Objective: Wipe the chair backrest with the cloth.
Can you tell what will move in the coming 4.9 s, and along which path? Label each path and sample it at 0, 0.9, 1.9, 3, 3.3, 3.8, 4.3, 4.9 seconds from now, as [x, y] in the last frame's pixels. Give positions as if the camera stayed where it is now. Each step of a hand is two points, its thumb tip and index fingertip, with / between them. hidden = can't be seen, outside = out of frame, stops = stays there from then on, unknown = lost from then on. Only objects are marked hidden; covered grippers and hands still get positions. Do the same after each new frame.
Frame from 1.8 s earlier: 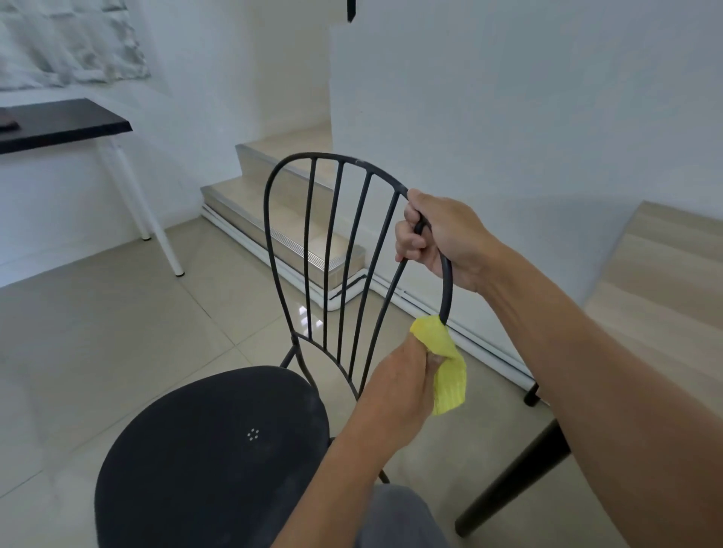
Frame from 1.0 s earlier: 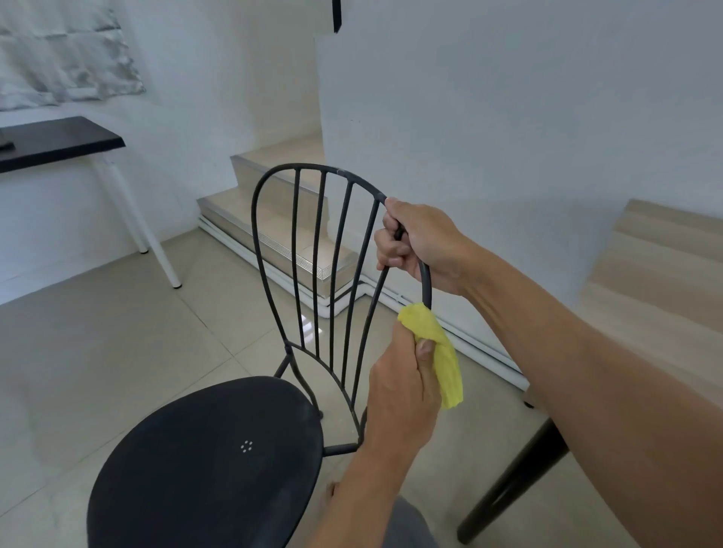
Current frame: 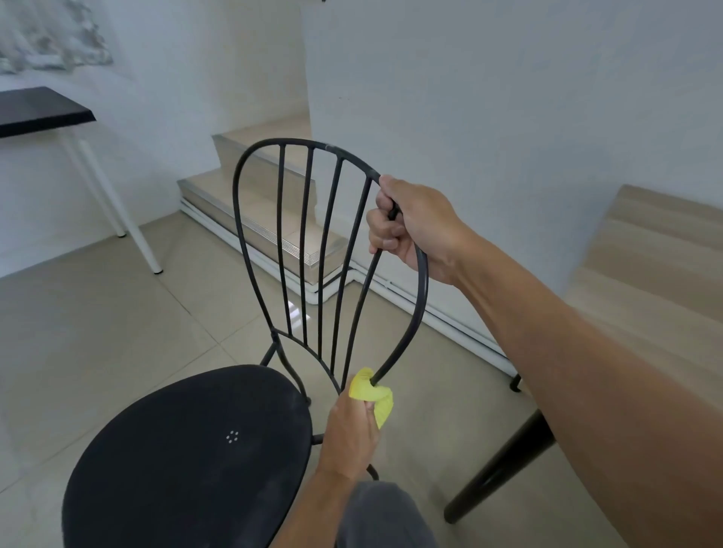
yellow cleaning cloth: [374, 394] [410, 367] [249, 176] [349, 159] [335, 153] [337, 161] [338, 166] [335, 158]
left hand: [372, 393]/[369, 368] [399, 357]/[399, 355] [202, 158]/[216, 134] [339, 135]/[348, 158] [323, 156]/[333, 136] [338, 132]/[333, 161] [333, 133]/[330, 155] [321, 131]/[323, 155]
right hand: [384, 187]/[395, 207] [389, 186]/[391, 208] [393, 170]/[385, 211] [384, 181]/[396, 216] [378, 177]/[390, 208] [366, 172]/[382, 198] stops

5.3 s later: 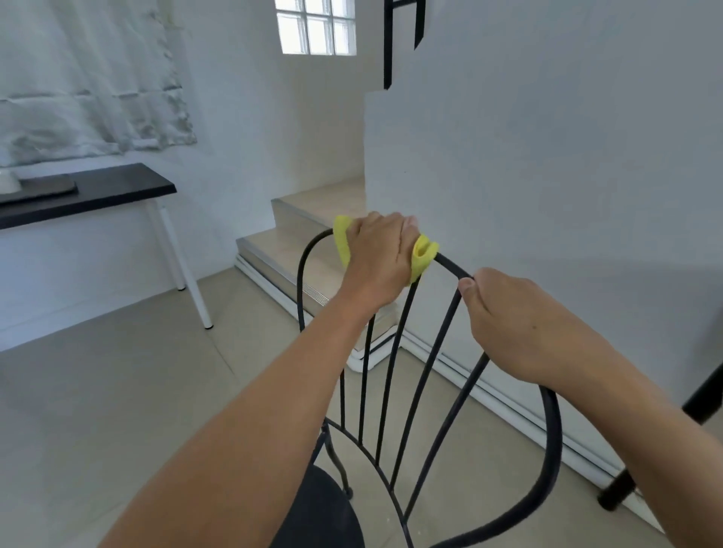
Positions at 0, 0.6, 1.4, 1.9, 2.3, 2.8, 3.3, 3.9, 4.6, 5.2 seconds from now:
yellow cleaning cloth: [417, 252] [346, 242] [325, 363] [325, 373] [322, 353] [324, 373] [301, 318] [334, 299] [338, 292] [306, 297]
left hand: [399, 218]/[399, 248] [328, 213]/[333, 241] [309, 358]/[311, 362] [310, 368]/[312, 372] [306, 344]/[308, 350] [311, 366]/[310, 372] [278, 311]/[289, 319] [316, 290]/[324, 303] [316, 282]/[333, 274] [281, 284]/[298, 282]
right hand: [464, 277]/[484, 317] [401, 243]/[414, 250] [328, 231]/[335, 234] [303, 246]/[314, 253] [297, 256]/[316, 258] [306, 242]/[319, 254] [371, 221]/[352, 233] [396, 253]/[376, 248] [379, 254]/[373, 263] [380, 254]/[373, 266]

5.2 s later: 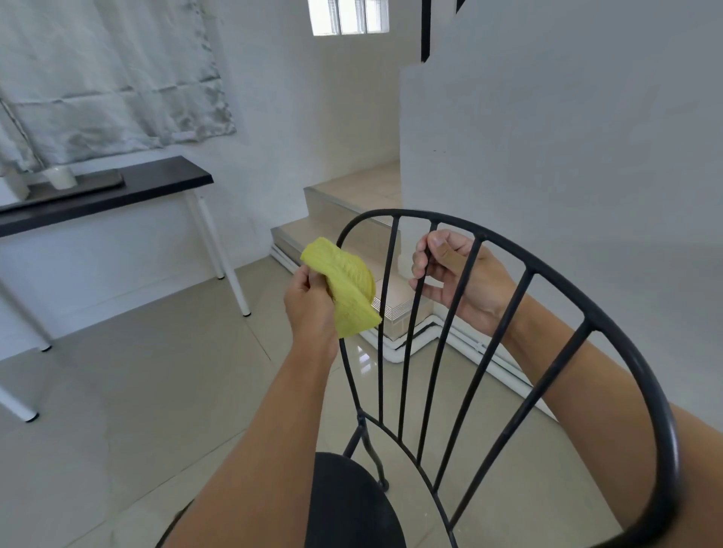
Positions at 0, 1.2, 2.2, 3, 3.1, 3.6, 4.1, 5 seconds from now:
yellow cleaning cloth: [343, 286] [404, 277] [395, 405] [399, 290] [395, 343] [396, 377] [389, 286] [422, 302]
left hand: [317, 273]/[335, 271] [391, 258]/[398, 268] [390, 398]/[392, 398] [389, 274]/[396, 282] [387, 324]/[395, 329] [387, 363]/[393, 368] [365, 264]/[375, 281] [406, 278]/[410, 300]
right hand: [425, 238]/[418, 252] [428, 236]/[420, 256] [425, 253]/[420, 272] [422, 268]/[414, 291] [422, 269]/[417, 290] [422, 269]/[415, 290] [441, 284]/[430, 289] [466, 282]/[445, 317]

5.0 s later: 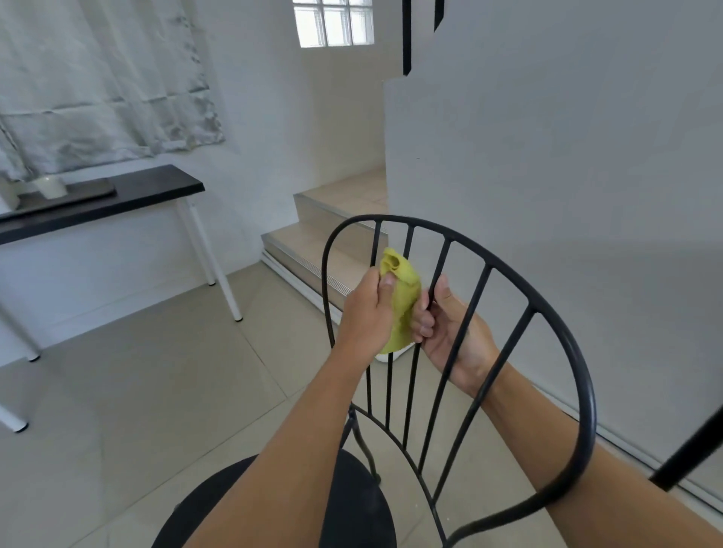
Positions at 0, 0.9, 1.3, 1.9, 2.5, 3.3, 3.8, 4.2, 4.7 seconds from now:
yellow cleaning cloth: [401, 296] [408, 372] [402, 406] [408, 368] [411, 279] [437, 279] [452, 281] [450, 281] [421, 417]
left hand: [387, 275]/[391, 294] [389, 353]/[398, 356] [391, 395]/[397, 404] [390, 348]/[396, 358] [391, 256]/[391, 279] [421, 269]/[419, 297] [443, 263]/[443, 285] [448, 273]/[448, 288] [420, 409]/[423, 418]
right hand: [439, 277]/[420, 308] [437, 279]/[421, 310] [437, 275]/[421, 306] [439, 276]/[425, 308] [439, 277]/[417, 304] [477, 299]/[462, 348] stops

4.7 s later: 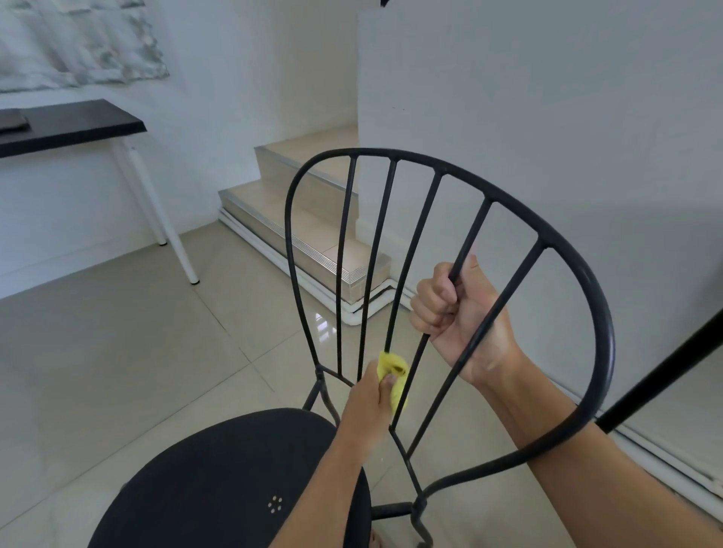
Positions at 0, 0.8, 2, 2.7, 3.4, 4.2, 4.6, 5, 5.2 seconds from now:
yellow cleaning cloth: [394, 377] [409, 284] [364, 363] [435, 334] [421, 387] [394, 380] [444, 239] [392, 395] [380, 390]
left hand: [394, 369]/[397, 378] [404, 283]/[412, 296] [354, 356]/[364, 368] [436, 327]/[445, 333] [416, 381]/[422, 386] [392, 371]/[398, 380] [434, 224]/[432, 251] [388, 389]/[390, 393] [373, 384]/[377, 392]
right hand: [464, 248]/[452, 302] [463, 248]/[450, 302] [485, 279]/[454, 298] [521, 283]/[486, 341] [521, 289]/[489, 343] [474, 266]/[452, 317] [475, 264]/[453, 315] [476, 265]/[452, 318] [477, 271]/[439, 304]

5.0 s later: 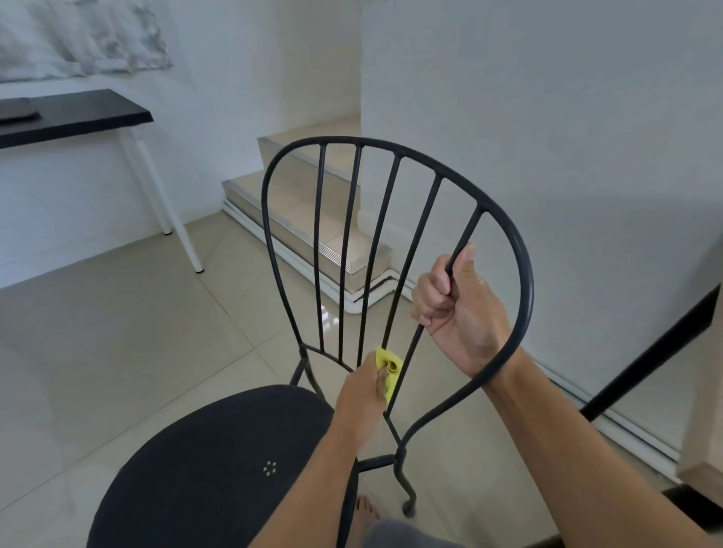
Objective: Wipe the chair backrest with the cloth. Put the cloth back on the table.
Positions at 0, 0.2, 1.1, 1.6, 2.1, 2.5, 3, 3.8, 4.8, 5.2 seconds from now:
yellow cleaning cloth: [390, 371] [379, 365] [444, 319] [454, 291] [410, 396] [460, 290] [410, 293] [532, 345] [452, 440] [583, 467]
left hand: [387, 365]/[388, 369] [372, 359]/[376, 367] [441, 308]/[445, 320] [444, 282]/[445, 291] [404, 387]/[405, 385] [451, 279]/[452, 290] [379, 260]/[394, 296] [522, 331]/[524, 344] [421, 417]/[440, 396] [537, 404]/[551, 365]
right hand: [467, 247]/[444, 293] [468, 252]/[433, 281] [523, 276]/[517, 343] [515, 287]/[516, 344] [521, 286]/[517, 346] [519, 287]/[515, 344] [525, 243]/[476, 247] [474, 194]/[466, 226] [517, 243]/[515, 220] [549, 386]/[509, 365]

